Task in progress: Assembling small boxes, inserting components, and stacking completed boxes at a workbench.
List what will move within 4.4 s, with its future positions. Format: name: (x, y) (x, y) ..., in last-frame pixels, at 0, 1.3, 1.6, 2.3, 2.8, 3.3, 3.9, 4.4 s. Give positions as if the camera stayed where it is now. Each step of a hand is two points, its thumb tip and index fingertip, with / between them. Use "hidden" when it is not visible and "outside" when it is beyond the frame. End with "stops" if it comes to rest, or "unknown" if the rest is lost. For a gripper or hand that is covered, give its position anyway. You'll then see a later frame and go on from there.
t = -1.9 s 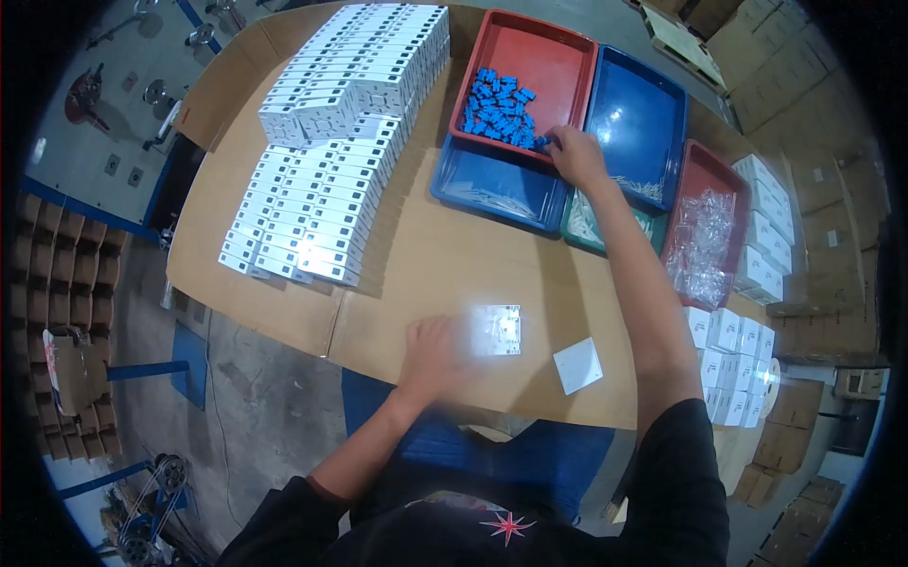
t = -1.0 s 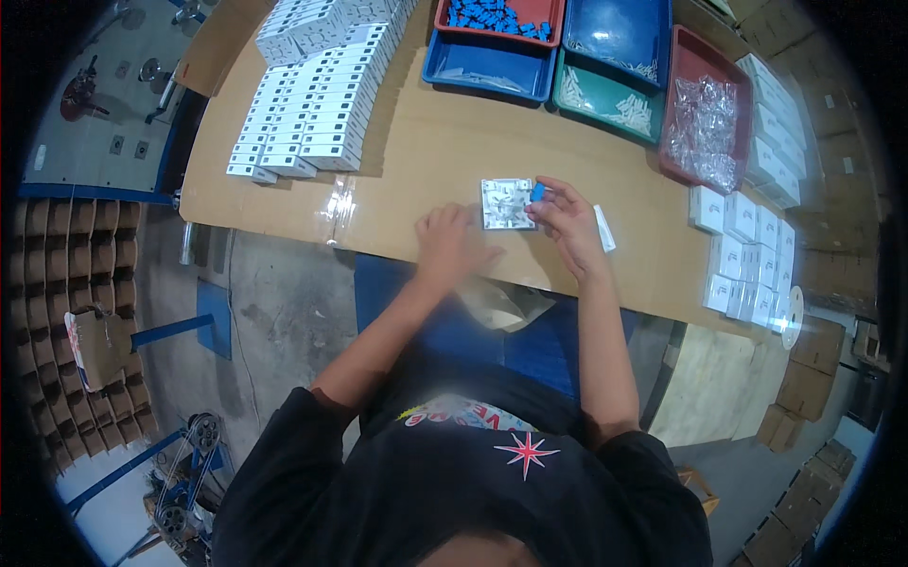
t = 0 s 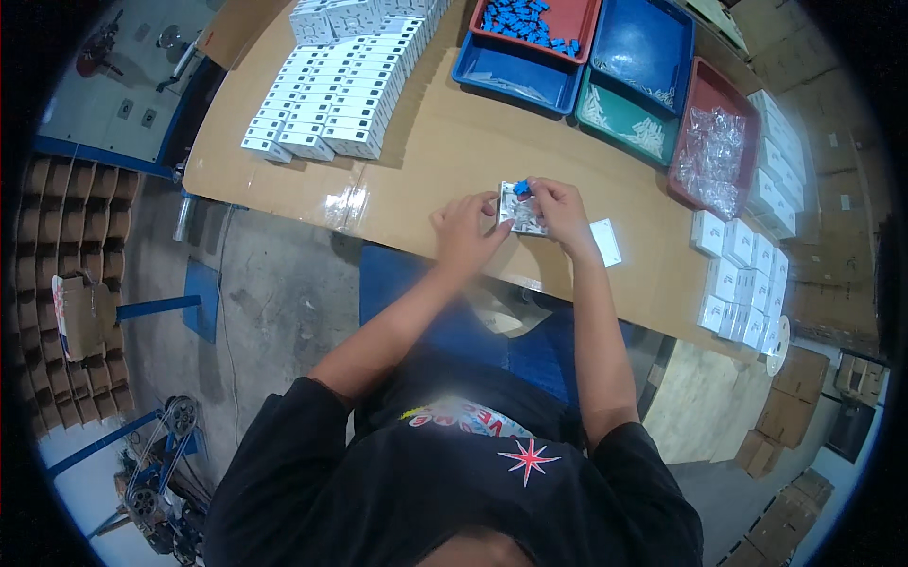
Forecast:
small blue plastic piece: (521, 187) (508, 188) (507, 187) (507, 189) (507, 189) (507, 189) (507, 190) (503, 197)
white square card with logo: (604, 242) (604, 242) (604, 242) (591, 248) (592, 229) (577, 227) (584, 222) (572, 207)
left hand: (508, 225)/(496, 198) (508, 220)/(501, 197) (509, 219)/(500, 196) (505, 217)/(492, 193) (509, 219)/(496, 197) (509, 226)/(492, 197) (515, 237)/(506, 173) (521, 238)/(504, 177)
right hand: (531, 181)/(520, 197) (514, 195)/(511, 186) (514, 192)/(510, 185) (593, 257)/(617, 250) (612, 220)/(581, 210) (611, 218)/(583, 195) (599, 216)/(579, 216) (586, 223)/(578, 209)

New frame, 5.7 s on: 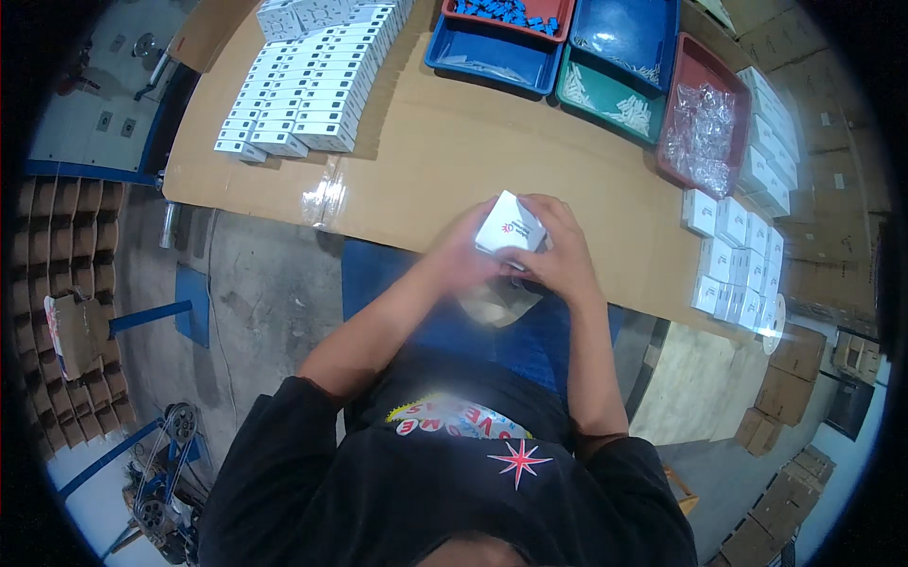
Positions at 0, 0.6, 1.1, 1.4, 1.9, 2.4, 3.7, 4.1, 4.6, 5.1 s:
small white box of parts: (508, 237) (502, 233) (496, 232) (509, 233) (518, 233) (514, 233) (502, 228) (491, 220) (492, 220) (505, 227)
white square card with logo: (509, 228) (504, 227) (496, 227) (509, 230) (517, 237) (512, 237) (502, 232) (491, 224) (491, 226) (504, 235)
left hand: (494, 204)/(525, 209) (487, 197)/(517, 200) (480, 200)/(510, 196) (502, 218)/(514, 207) (516, 226)/(531, 206) (511, 223)/(522, 208) (490, 210)/(493, 212) (479, 199)/(488, 202) (485, 206)/(486, 200) (497, 218)/(496, 205)
right hand: (512, 242)/(523, 205) (502, 260)/(514, 201) (498, 258)/(503, 203) (523, 223)/(536, 194) (541, 213)/(528, 222) (533, 214)/(525, 224) (514, 224)/(513, 217) (501, 244)/(500, 220) (501, 240)/(497, 223) (520, 223)/(512, 207)

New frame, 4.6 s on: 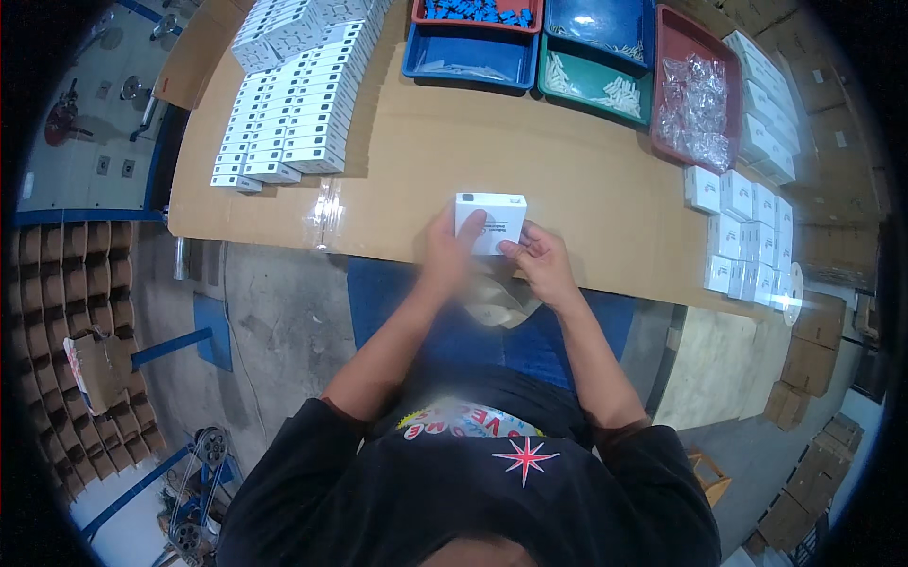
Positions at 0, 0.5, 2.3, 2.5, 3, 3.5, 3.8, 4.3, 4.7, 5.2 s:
small white box of parts: (490, 224) (502, 229) (504, 233) (504, 237) (495, 239) (503, 238) (501, 240) (488, 220) (478, 223) (489, 230)
white square card with logo: (490, 230) (502, 238) (504, 243) (503, 246) (494, 236) (503, 235) (501, 237) (486, 220) (478, 223) (489, 240)
left hand: (480, 211)/(482, 204) (493, 222)/(491, 209) (493, 241)/(489, 219) (494, 243)/(492, 224) (487, 216)/(503, 199) (483, 205)/(513, 194) (475, 203)/(509, 198) (467, 206)/(495, 200) (471, 204)/(497, 204) (505, 244)/(502, 211)
right hand: (500, 243)/(495, 226) (516, 224)/(507, 209) (518, 237)/(534, 214) (516, 245)/(527, 215) (501, 245)/(504, 203) (490, 276)/(508, 204) (489, 272)/(507, 207) (498, 239)/(521, 207) (493, 240)/(487, 240) (508, 238)/(510, 207)

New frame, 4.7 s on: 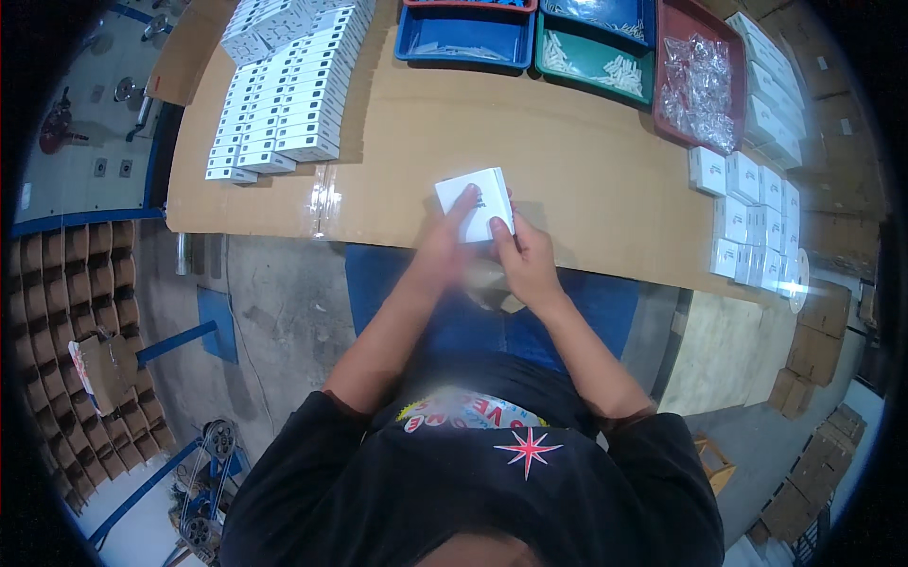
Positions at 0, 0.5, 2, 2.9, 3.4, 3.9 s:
small white box of parts: (475, 206) (487, 213) (502, 247) (484, 196) (471, 136) outside
white square card with logo: (475, 206) (487, 223) hidden (490, 207) hidden hidden
left hand: (468, 187)/(495, 185) (503, 227)/(500, 193) (509, 269)/(518, 220) (483, 208)/(477, 164) (407, 233)/(418, 217) (385, 255)/(390, 259)
right hand: (492, 222)/(486, 223) (506, 220)/(508, 188) (516, 253)/(525, 220) (484, 240)/(506, 191) (483, 160)/(486, 136) (370, 7)/outside

